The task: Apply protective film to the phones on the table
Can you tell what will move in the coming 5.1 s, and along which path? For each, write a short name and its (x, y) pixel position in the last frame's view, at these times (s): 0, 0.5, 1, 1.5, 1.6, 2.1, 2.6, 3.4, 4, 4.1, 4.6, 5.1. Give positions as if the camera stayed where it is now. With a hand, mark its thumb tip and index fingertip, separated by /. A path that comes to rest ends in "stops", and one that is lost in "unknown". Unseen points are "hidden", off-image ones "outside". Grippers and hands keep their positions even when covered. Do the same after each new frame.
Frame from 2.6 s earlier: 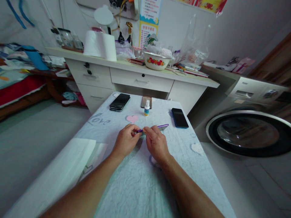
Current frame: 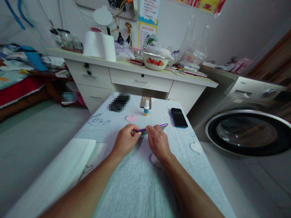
small yellow wipe: hidden hidden hidden (145, 129) (146, 129) (151, 127) (153, 126) (156, 125) hidden hidden hidden (156, 125)
right hand: (149, 132)/(146, 128) (156, 128)/(153, 125) (159, 127)/(156, 124) (147, 132)/(144, 129) (148, 132)/(144, 128) (154, 129)/(150, 125) (155, 129)/(151, 125) (159, 127)/(156, 123) (158, 127)/(155, 123) (155, 128)/(152, 124) (149, 131)/(145, 127) (159, 127)/(156, 122)

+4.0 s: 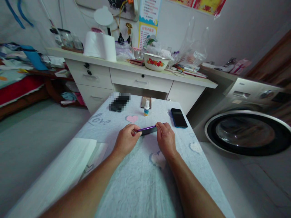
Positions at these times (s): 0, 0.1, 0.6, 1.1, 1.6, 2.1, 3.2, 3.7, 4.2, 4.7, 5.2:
small yellow wipe: hidden hidden hidden (157, 125) (167, 122) (166, 122) hidden (154, 126) (165, 121) hidden hidden
right hand: (159, 127)/(156, 123) (155, 129)/(152, 124) (150, 131)/(145, 127) (160, 127)/(156, 123) (168, 123)/(166, 121) (168, 123)/(165, 121) (144, 136)/(139, 130) (158, 128)/(154, 124) (168, 122)/(165, 120) stops

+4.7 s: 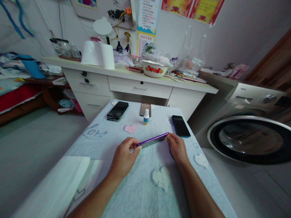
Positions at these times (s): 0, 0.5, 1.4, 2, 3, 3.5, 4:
purple smartphone: (151, 140) (152, 140) (152, 143) (154, 151) stops
small yellow wipe: hidden hidden (173, 131) (168, 135) (166, 141) (158, 145) hidden
left hand: (140, 146)/(140, 146) (140, 146)/(140, 146) (140, 149)/(141, 149) (141, 163)/(145, 160) (143, 162)/(142, 144) stops
right hand: (167, 136)/(164, 134) (168, 135)/(166, 133) (174, 133)/(172, 131) (170, 135)/(168, 135) (168, 141)/(166, 142) (161, 146)/(157, 147) (166, 142)/(163, 143)

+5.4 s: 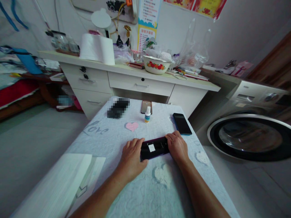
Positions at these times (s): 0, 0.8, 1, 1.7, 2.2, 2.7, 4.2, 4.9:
right hand: (168, 136)/(165, 138) (155, 139)/(154, 143) (162, 137)/(160, 141) (158, 139)/(157, 143) (159, 138)/(158, 142) (165, 137)/(163, 142) (166, 143)/(163, 145) (167, 145)/(165, 146)

